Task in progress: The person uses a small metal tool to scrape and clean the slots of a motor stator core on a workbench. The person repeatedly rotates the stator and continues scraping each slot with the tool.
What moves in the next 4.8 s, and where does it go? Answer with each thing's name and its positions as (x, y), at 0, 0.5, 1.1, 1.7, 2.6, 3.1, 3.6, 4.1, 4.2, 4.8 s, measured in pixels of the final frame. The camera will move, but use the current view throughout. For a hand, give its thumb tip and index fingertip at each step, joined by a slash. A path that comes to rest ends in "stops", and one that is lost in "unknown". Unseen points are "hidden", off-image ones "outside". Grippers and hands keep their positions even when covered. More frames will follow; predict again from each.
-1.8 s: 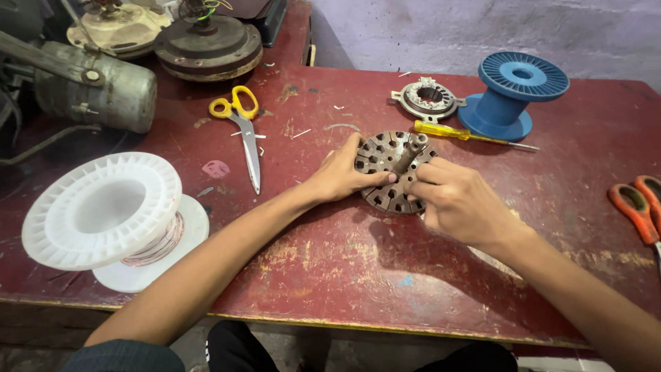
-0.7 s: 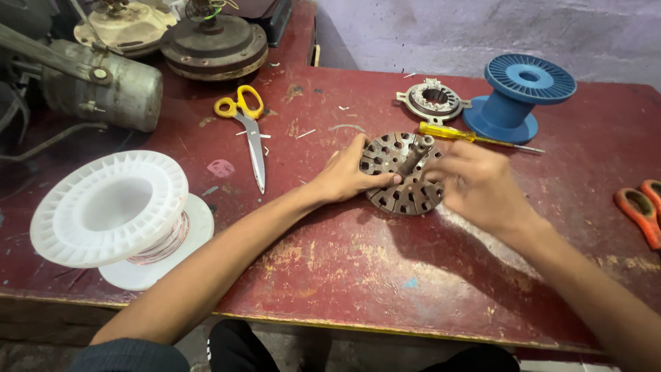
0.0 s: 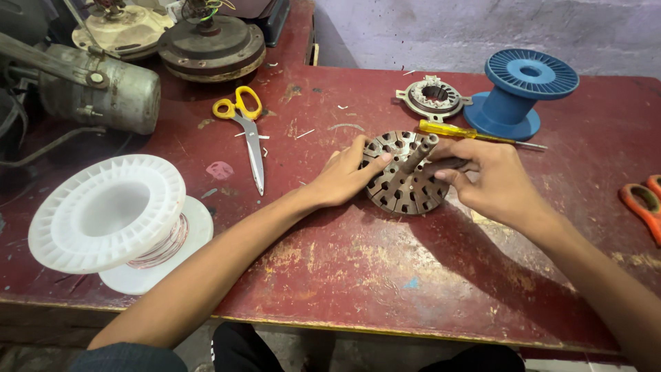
small dark scraping strip: (442, 165) (434, 173) (433, 178) (434, 178) (431, 185) (437, 175) (443, 170) (440, 169) stops
left hand: (388, 157)/(368, 152) (391, 167)/(368, 154) (395, 174)/(375, 143) stops
right hand: (439, 175)/(431, 155) (460, 181)/(431, 170) (442, 180)/(432, 169) (443, 182)/(432, 172) (441, 191)/(425, 181) (446, 179)/(432, 173) (452, 171)/(442, 166) (445, 181)/(427, 179) (442, 188)/(422, 184) (445, 173)/(438, 167)

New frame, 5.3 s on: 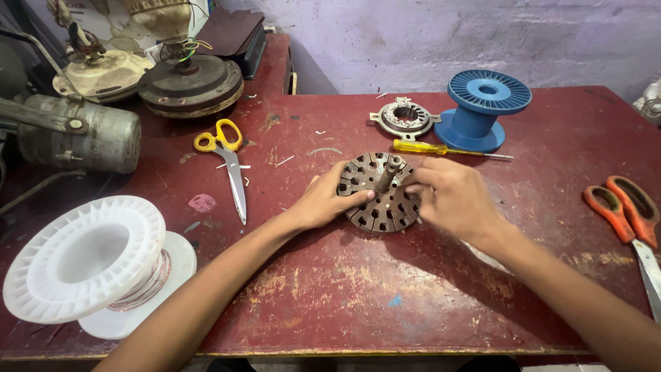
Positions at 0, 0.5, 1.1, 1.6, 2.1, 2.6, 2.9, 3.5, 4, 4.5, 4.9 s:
small dark scraping strip: hidden hidden hidden (410, 186) (412, 197) (414, 215) (417, 232) (417, 232) (422, 220) (425, 213) (430, 199)
right hand: (417, 190)/(411, 186) (410, 198)/(396, 193) (403, 199)/(389, 201) (422, 187)/(409, 186) (421, 189)/(405, 186) (405, 196)/(412, 173) outside/(363, 366) (354, 371)/(360, 364) (372, 260)/(387, 258) (406, 240)/(427, 221) (445, 202)/(441, 186)

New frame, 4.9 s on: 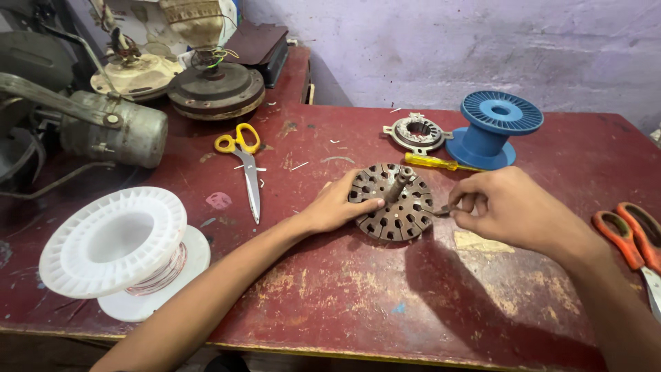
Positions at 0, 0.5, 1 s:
small dark scraping strip: (441, 211) (418, 210) (419, 201)
right hand: (455, 215)/(452, 199) (414, 229)/(408, 202) (421, 212)/(423, 197)

